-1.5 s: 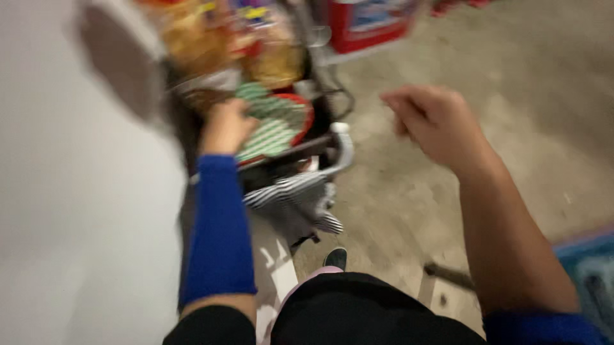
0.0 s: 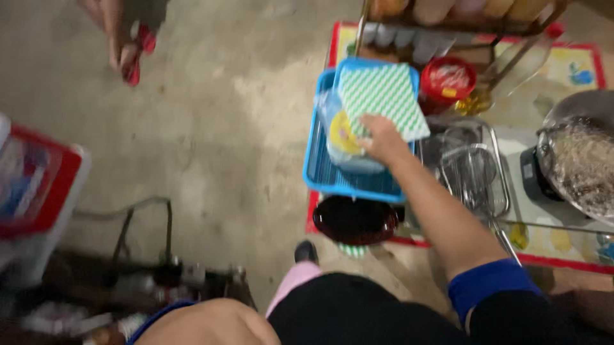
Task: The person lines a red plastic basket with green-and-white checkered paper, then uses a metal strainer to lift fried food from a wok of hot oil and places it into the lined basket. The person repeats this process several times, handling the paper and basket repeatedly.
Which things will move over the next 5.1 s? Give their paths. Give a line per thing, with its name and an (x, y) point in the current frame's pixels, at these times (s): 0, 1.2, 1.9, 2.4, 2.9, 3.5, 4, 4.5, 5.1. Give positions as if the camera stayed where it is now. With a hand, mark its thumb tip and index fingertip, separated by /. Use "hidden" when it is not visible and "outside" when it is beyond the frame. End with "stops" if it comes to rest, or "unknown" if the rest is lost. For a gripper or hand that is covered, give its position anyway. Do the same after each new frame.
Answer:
green-and-white checkered paper sheet: (382, 99) (376, 237) (357, 225) (357, 219) (361, 221) (358, 221) (355, 219) (361, 223) (358, 215)
right hand: (362, 140)/(361, 122) (430, 272)/(417, 262) (399, 231)/(403, 222) (390, 226)/(400, 220) (389, 228)/(399, 220) (382, 221)/(388, 214) (352, 238)/(351, 222) (403, 227)/(415, 222) (395, 228)/(400, 229)

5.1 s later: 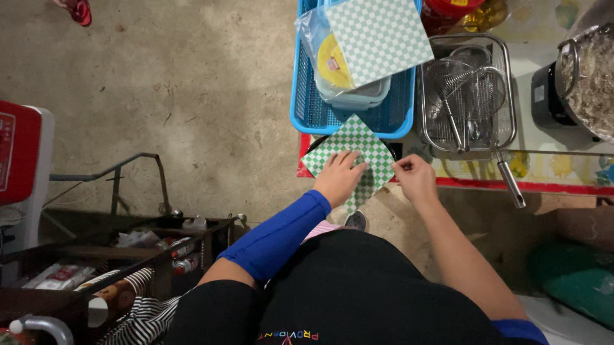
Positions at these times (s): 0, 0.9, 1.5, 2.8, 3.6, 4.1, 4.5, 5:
green-and-white checkered paper sheet: (353, 153) (350, 167) (349, 171) (345, 163) stops
left hand: (358, 177)/(365, 164) (343, 177)/(355, 156) (340, 164)/(342, 159) (334, 167)/(342, 146) (335, 170)/(342, 146) (312, 135)/(310, 134) (311, 140)/(308, 139) (309, 142)/(305, 142)
right hand: (393, 164)/(398, 165) (361, 167)/(356, 157) (359, 177)/(351, 146) (355, 174)/(353, 139) (353, 174)/(353, 139) (374, 158)/(379, 140) (402, 174)/(404, 165) (400, 183)/(401, 176)

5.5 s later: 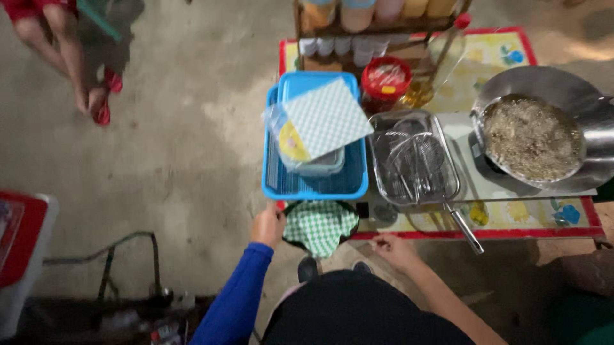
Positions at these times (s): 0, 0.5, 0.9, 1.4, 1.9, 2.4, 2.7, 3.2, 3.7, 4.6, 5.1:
green-and-white checkered paper sheet: (319, 226) (316, 227) (292, 236) (250, 246) (264, 243) (303, 218) (300, 210) (300, 208) hidden hidden hidden
black oval plastic basket: (319, 223) (316, 225) (291, 235) (246, 246) (258, 241) (300, 226) (294, 221) hidden hidden hidden hidden
black oval plastic basket: hidden hidden (337, 222) (324, 224) (368, 239) (347, 231) (336, 231) (328, 227) (326, 225) stops
stack of red oval plastic baskets: hidden hidden hidden (327, 231) (371, 245) (349, 234) (338, 236) (330, 232) (329, 231) hidden hidden
left hand: (282, 214)/(278, 214) (276, 219)/(274, 219) (250, 236)/(246, 234) (204, 260)/(202, 259) (222, 246)/(219, 244) (294, 217)/(292, 215) (294, 216)/(293, 215) (291, 209)/(294, 218) (292, 219)/(297, 223) (307, 125)/(294, 132) (302, 111)/(300, 117)
right hand: (372, 248)/(373, 239) (368, 227)/(372, 223) (352, 223)/(355, 224) (351, 227)/(355, 231) (403, 250)/(406, 243) (383, 236)/(384, 228) (369, 237)/(366, 226) (358, 230)/(364, 219) (363, 212)/(368, 222) (382, 241)/(386, 236) (383, 247)/(382, 240)

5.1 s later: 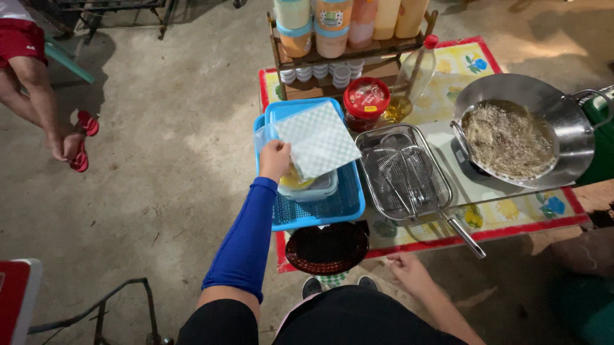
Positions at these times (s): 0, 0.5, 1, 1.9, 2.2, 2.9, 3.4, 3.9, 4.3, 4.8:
green-and-white checkered paper sheet: hidden hidden hidden hidden hidden (305, 141) (304, 145) (302, 141) (283, 151) (259, 196)
left hand: (291, 140)/(289, 146) (284, 153)/(291, 150) (292, 171)/(295, 169) (292, 173)/(290, 172) (286, 174)/(287, 171) (284, 167)/(285, 165) (289, 177)/(289, 174) (294, 186)/(294, 178) (311, 194)/(308, 185) (282, 191)/(285, 177)
right hand: (388, 263)/(386, 256) (359, 227)/(356, 222) (357, 238)/(353, 231) (298, 179)/(293, 169) (296, 182)/(295, 171) (304, 174)/(306, 170) (302, 178)/(310, 176) (303, 172)/(305, 169) (271, 196)/(271, 190) (306, 190)/(306, 180)

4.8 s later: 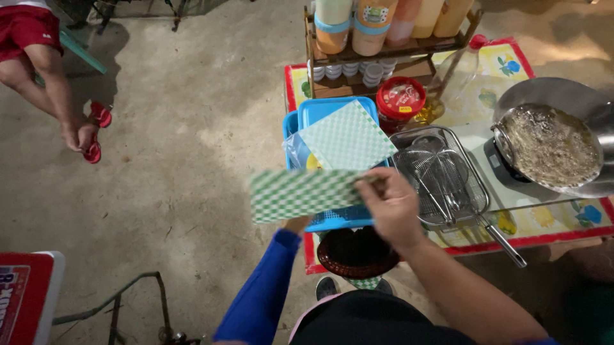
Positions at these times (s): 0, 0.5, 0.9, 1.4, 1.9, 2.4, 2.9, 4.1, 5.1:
green-and-white checkered paper sheet: (309, 194) (365, 229) (371, 267) (362, 251) (361, 248) (367, 253) (359, 257) (362, 257) (332, 275)
black oval plastic basket: (357, 251) (357, 251) (357, 251) (357, 251) (357, 251) (357, 251) (357, 251) (362, 253) (330, 274)
left hand: (319, 188)/(322, 174) (332, 248)/(334, 236) (332, 272)/(332, 274) (319, 251)/(318, 252) (364, 268)/(368, 258) (365, 269)/(370, 258) (358, 267)/(362, 255) (323, 245)/(320, 245) (289, 273)/(285, 273)
right hand: (358, 188)/(360, 178) (412, 218)/(412, 211) (414, 259)/(414, 258) (405, 249)/(408, 249) (400, 249)/(405, 248) (398, 251)/(406, 248) (369, 256)/(362, 241) (395, 240)/(392, 228) (395, 243)/(388, 245)

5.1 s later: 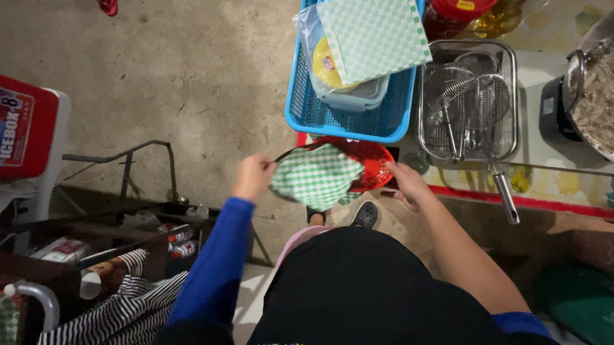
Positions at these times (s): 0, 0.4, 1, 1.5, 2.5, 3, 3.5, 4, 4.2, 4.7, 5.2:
green-and-white checkered paper sheet: (316, 176) (258, 186) (331, 162) (326, 149) hidden hidden hidden hidden hidden hidden hidden
black oval plastic basket: (313, 174) (259, 183) (331, 160) (327, 158) hidden hidden hidden hidden hidden hidden hidden
stack of red oval plastic baskets: (365, 165) (361, 175) (395, 180) (363, 183) (348, 165) stops
plastic pack of checkered paper: (368, 38) (368, 38) (368, 38) (368, 38) (368, 38) (368, 38) (370, 33) (372, 33) (372, 33) (368, 28) (359, 22)
left hand: (274, 164)/(271, 163) (216, 186)/(211, 185) (312, 144)/(310, 140) (319, 153)/(315, 149) (310, 148)/(314, 152) (299, 109)/(299, 108) (328, 69)/(328, 63) (331, 62)/(329, 56) (327, 69)/(325, 57) (329, 44)/(326, 45) (309, 35)/(305, 37)
right hand: (390, 163)/(383, 165) (392, 187)/(392, 181) (435, 196)/(433, 185) (404, 189)/(398, 179) (393, 151)/(392, 162) (402, 159)/(409, 155) (403, 188)/(407, 180) (395, 199)/(400, 189) (390, 199)/(394, 188) (377, 186)/(382, 172) (365, 68)/(363, 59)

